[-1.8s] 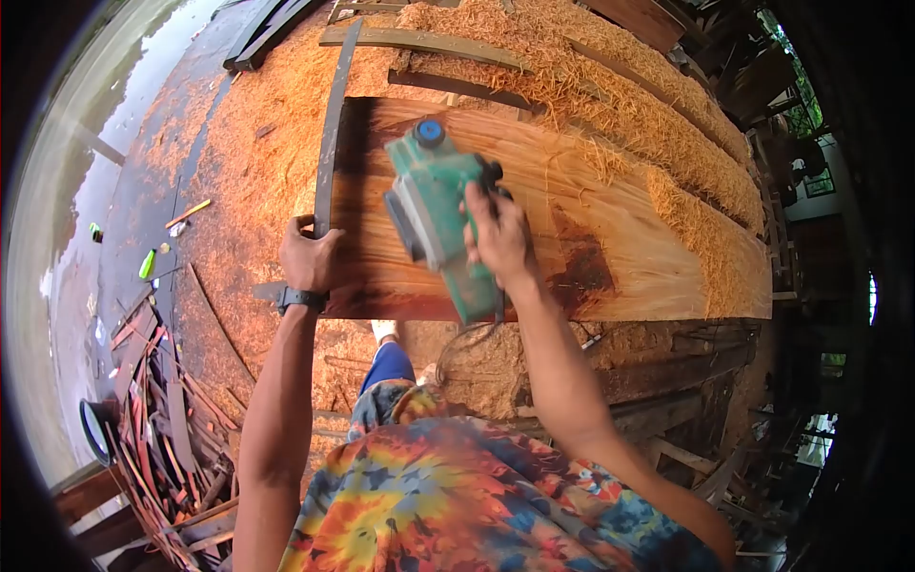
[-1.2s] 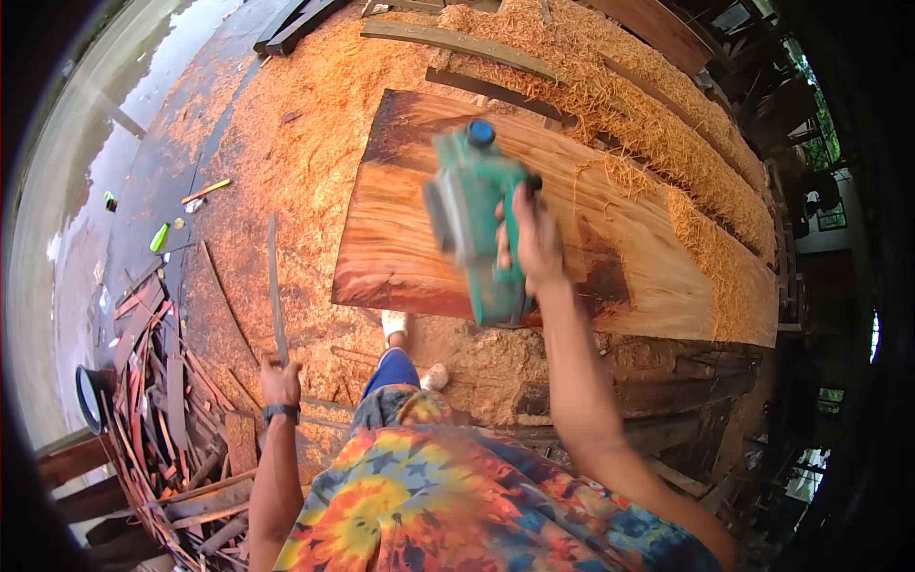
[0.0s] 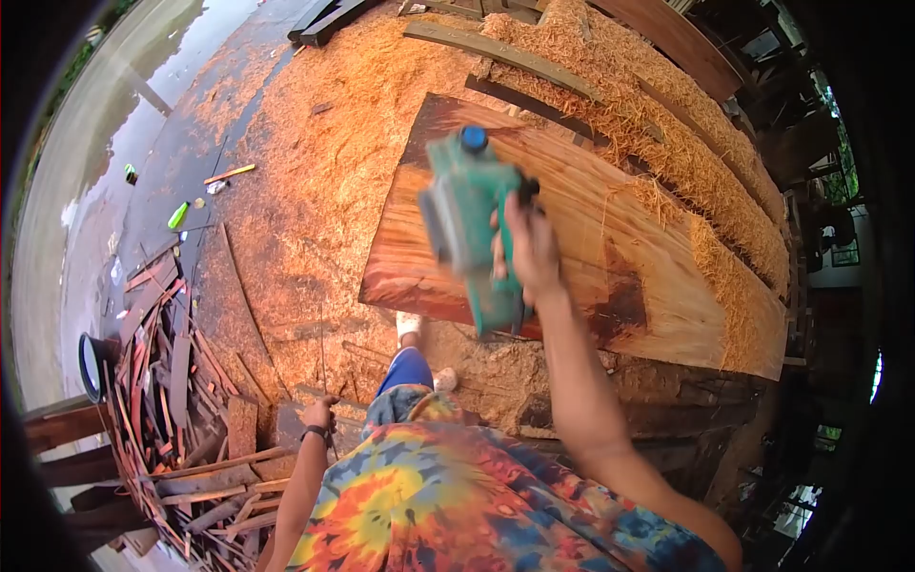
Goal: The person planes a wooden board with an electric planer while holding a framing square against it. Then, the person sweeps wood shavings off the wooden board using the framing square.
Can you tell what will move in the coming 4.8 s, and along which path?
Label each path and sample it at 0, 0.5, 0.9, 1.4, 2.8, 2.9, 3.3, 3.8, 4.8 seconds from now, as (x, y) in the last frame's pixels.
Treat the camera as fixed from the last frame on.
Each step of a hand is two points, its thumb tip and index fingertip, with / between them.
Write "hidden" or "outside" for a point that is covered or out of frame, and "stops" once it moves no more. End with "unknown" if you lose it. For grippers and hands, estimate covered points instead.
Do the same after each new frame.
green electric planer: (476, 222) (453, 232) (457, 115) (581, 252) (641, 199) (645, 202) (671, 299) (670, 309) (677, 337)
dark metal framing square: (323, 369) (329, 363) (303, 364) (321, 151) (508, 193) (507, 194) (501, 200) stops
left hand: (334, 397)/(333, 405) (333, 388)/(331, 399) (307, 351)/(307, 362) (338, 225)/(317, 227) (507, 251)/(485, 239) (506, 250)/(484, 237) (498, 265)/(475, 242) (497, 264)/(473, 245) (493, 265)/(468, 249)
right hand: (515, 194)/(498, 224) (468, 224)/(463, 243) (476, 67)/(463, 94) (599, 236)/(581, 246) (664, 173)/(639, 183) (673, 182)/(642, 184) (696, 300)/(670, 300) (699, 310)/(672, 307) (709, 348)/(683, 341)

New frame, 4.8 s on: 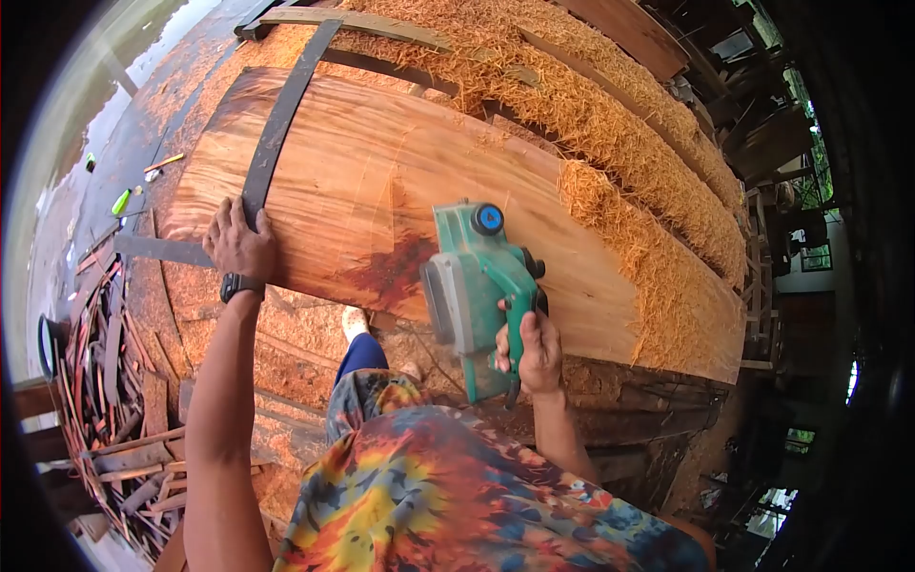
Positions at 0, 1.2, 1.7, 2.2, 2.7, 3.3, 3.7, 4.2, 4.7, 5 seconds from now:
green electric planer: (479, 293) (503, 322) (460, 151) (504, 283) (503, 250) (475, 169) (513, 322) (477, 172) (477, 248) (464, 327)
right hand: (536, 313)/(500, 303) (548, 358)/(517, 345) (494, 110)/(475, 134) (546, 282)/(521, 288) (548, 249)/(521, 259) (508, 122)/(487, 144) (563, 343)/(535, 341) (514, 141)/(494, 167) (515, 219)/(484, 243) (495, 346)/(468, 347)

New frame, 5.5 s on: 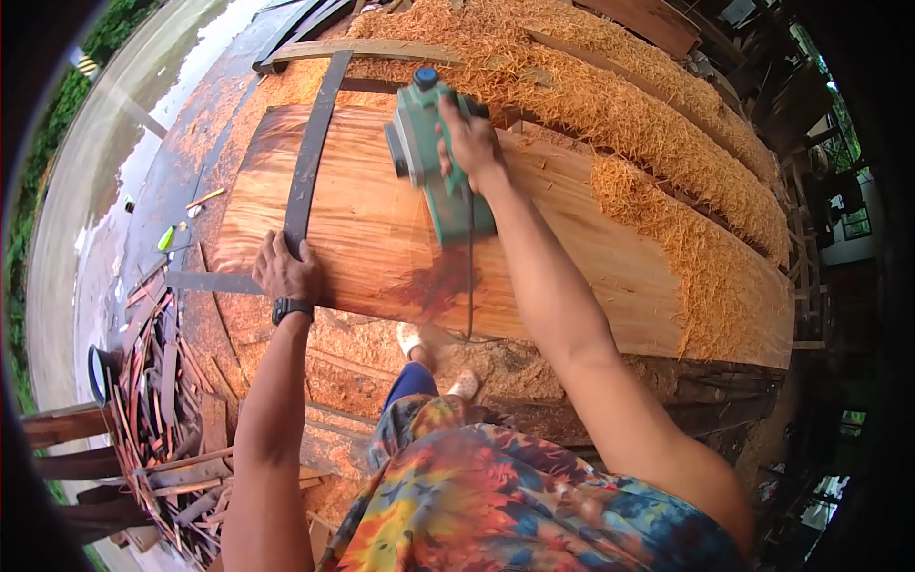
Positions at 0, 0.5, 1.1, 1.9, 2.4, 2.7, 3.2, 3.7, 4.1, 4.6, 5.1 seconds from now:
green electric planer: (436, 147) (466, 273) (420, 129) (484, 296) (431, 141) (457, 203) (491, 285) (430, 149) (507, 297) (484, 232) (449, 156)
right hand: (441, 98)/(438, 130) (474, 274)/(468, 291) (420, 87)/(420, 119) (507, 318)/(493, 322) (434, 92)/(434, 124) (463, 167)/(462, 195) (515, 301)/(506, 310) (433, 95)/(427, 127) (540, 301)/(522, 314) (516, 220)/(505, 243) (456, 106)/(455, 136)

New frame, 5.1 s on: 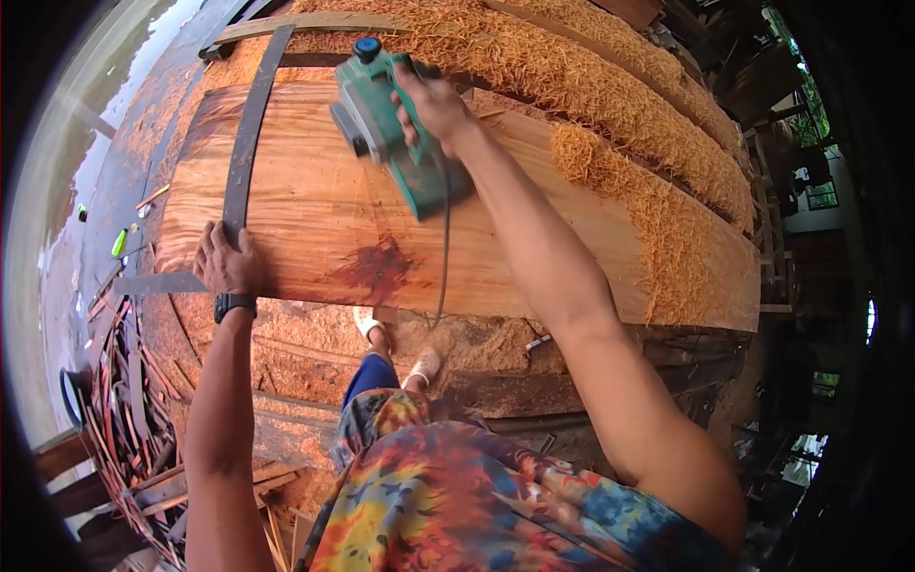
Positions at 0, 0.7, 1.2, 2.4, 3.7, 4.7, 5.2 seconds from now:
green electric planer: (390, 123) (512, 244) (445, 118) (339, 113) (319, 107) (325, 133) (334, 234)
right hand: (397, 68)/(397, 102) (571, 260)/(541, 266) (482, 65)/(462, 95) (342, 48)/(345, 85) (318, 43)/(326, 78) (329, 80)/(338, 117) (349, 217)/(350, 249)

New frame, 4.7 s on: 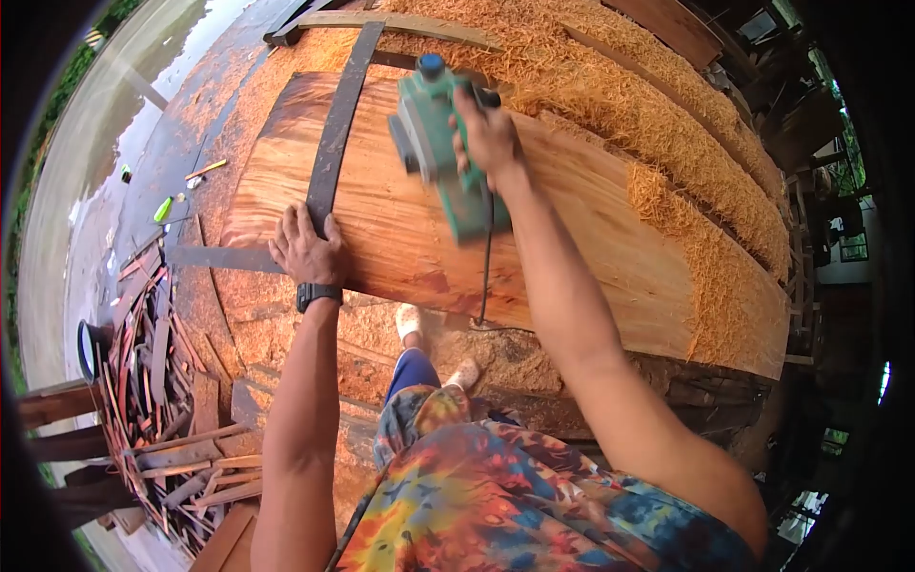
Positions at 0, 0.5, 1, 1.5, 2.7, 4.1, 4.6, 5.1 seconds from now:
green electric planer: (443, 140) (453, 241) (422, 184) (409, 167) (427, 158) (528, 261) (519, 120) (518, 282)
left hand: (328, 216)/(299, 203) (327, 216)/(302, 204) (324, 254)/(301, 218) (309, 284)/(302, 219) (305, 279)/(289, 248) (347, 295)/(330, 230) stops
right hand: (456, 90)/(455, 127) (475, 229)/(463, 258) (443, 178)/(433, 209) (434, 141)/(419, 173) (453, 149)/(436, 176) (575, 295)/(543, 301) (548, 80)/(527, 109) (541, 328)/(515, 328)

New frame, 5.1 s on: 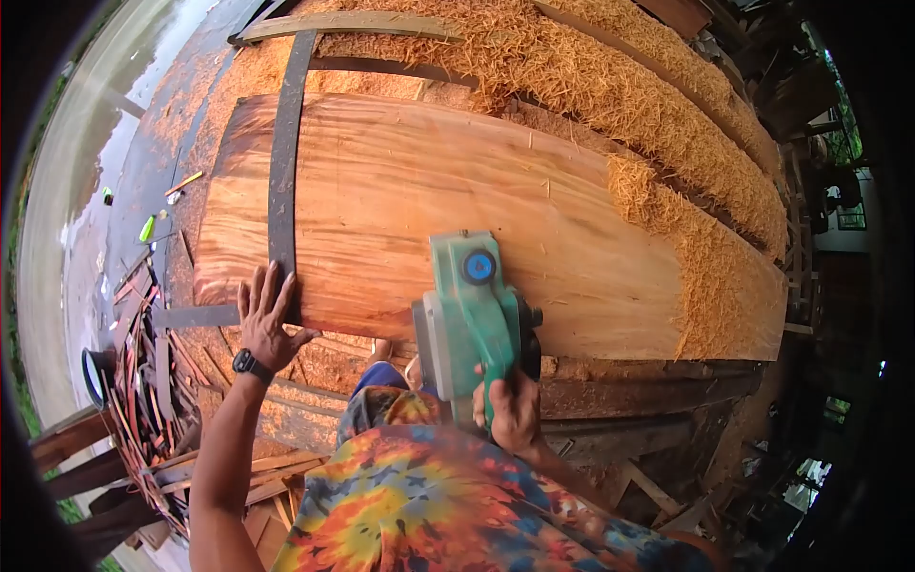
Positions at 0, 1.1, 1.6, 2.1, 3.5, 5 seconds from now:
green electric planer: (476, 326) (399, 287) (374, 117) (415, 243) (625, 501) (722, 466)
dark metal framing square: (282, 186) (279, 191) (281, 185) (281, 190) (378, 184) (719, 300)
pile of orange wood shavings: (693, 250) (693, 250) (693, 250) (693, 250) (693, 250) (710, 285)
left hand: (317, 334)/(290, 273) (269, 329)/(252, 296) (265, 321)/(258, 299) (277, 334)/(271, 302) (365, 204)/(351, 190) (696, 316)/(691, 307)
right hand: (498, 379)/(477, 369) (437, 329)/(417, 327) (400, 81)/(396, 109) (459, 235)/(444, 248) (659, 514)/(648, 506) (753, 459)/(742, 456)

